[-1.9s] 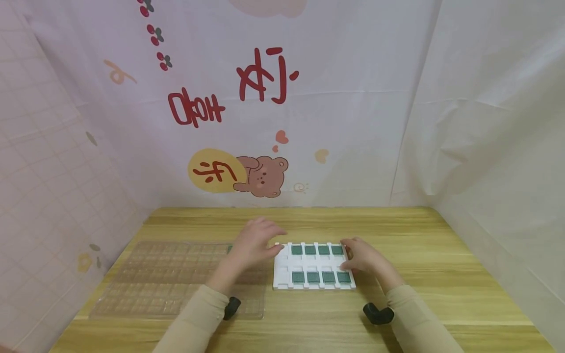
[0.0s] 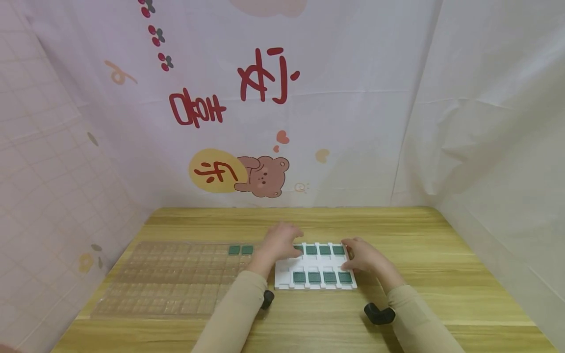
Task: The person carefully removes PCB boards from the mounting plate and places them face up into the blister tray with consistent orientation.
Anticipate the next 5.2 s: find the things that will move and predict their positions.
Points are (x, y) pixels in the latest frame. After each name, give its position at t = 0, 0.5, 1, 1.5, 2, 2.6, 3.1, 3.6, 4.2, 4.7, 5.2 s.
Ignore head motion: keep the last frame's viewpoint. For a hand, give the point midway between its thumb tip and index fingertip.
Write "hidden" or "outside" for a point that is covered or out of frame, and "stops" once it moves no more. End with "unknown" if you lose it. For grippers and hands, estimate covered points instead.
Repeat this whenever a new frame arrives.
small green square PCB: (298, 250) (298, 250) (298, 250) (299, 249) (299, 249) (299, 248) (302, 243) (305, 241) (305, 238) (297, 235) (286, 236)
left hand: (303, 246) (301, 249) (299, 253) (298, 253) (299, 252) (300, 251) (304, 248) (307, 244) (307, 242) (299, 237) (288, 238)

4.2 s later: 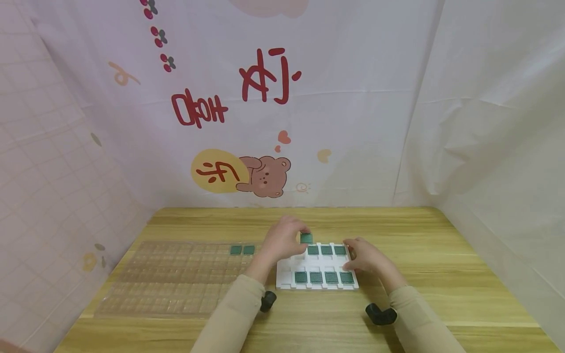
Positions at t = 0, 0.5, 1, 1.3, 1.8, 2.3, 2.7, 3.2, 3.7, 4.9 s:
small green square PCB: (306, 238) (298, 236) (287, 236) (280, 235) (270, 234) (263, 238) (263, 241) (262, 245) (263, 248) (262, 250)
left hand: (308, 242) (300, 237) (290, 238) (282, 238) (272, 237) (265, 241) (264, 245) (262, 249) (262, 251) (272, 241)

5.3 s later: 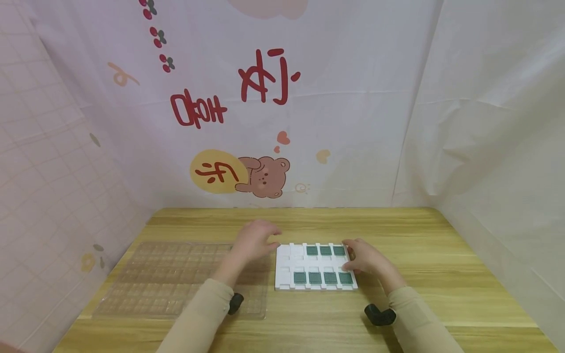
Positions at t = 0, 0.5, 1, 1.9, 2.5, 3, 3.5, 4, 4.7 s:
left hand: (281, 241) (289, 245) (299, 251) (308, 266) (304, 278) (298, 283) (296, 283) (295, 282) (301, 278)

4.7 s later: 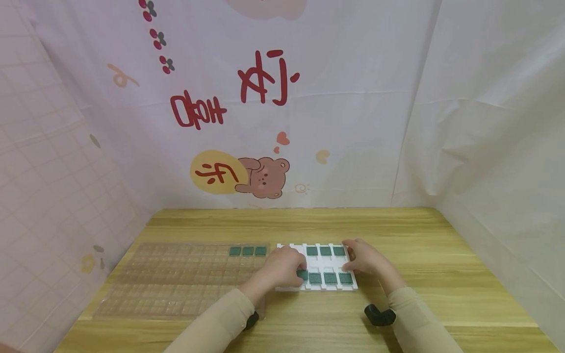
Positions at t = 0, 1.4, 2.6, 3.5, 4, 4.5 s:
small green square PCB: (302, 276) (302, 265) (275, 257) (248, 259) (237, 259) (231, 258)
left hand: (301, 278) (305, 269) (276, 260) (249, 262) (239, 262) (233, 262)

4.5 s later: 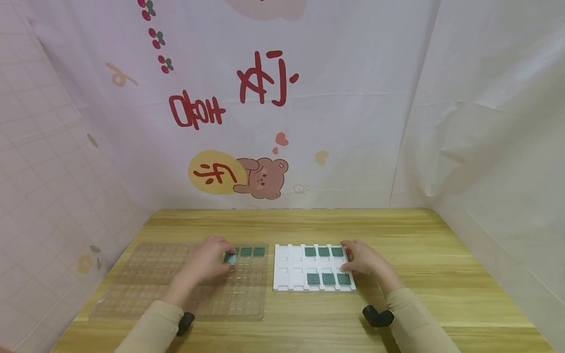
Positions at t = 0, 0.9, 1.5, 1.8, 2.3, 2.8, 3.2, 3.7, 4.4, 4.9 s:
left hand: (231, 262) (230, 264) (230, 265) (229, 265) (230, 265) (236, 263) (243, 261) (250, 262) (265, 261) (281, 263)

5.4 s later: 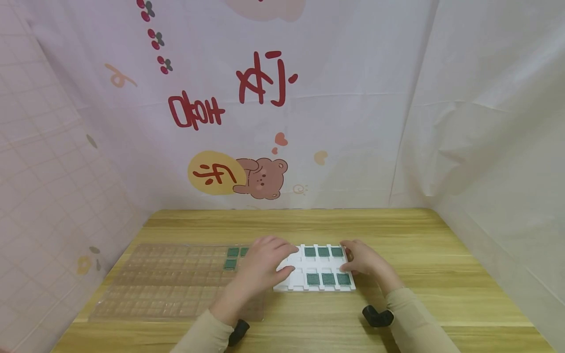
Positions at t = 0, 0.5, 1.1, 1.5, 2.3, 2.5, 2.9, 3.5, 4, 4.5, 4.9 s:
left hand: (296, 261) (310, 256) (317, 248) (317, 246) (317, 249) (315, 250) (312, 253) stops

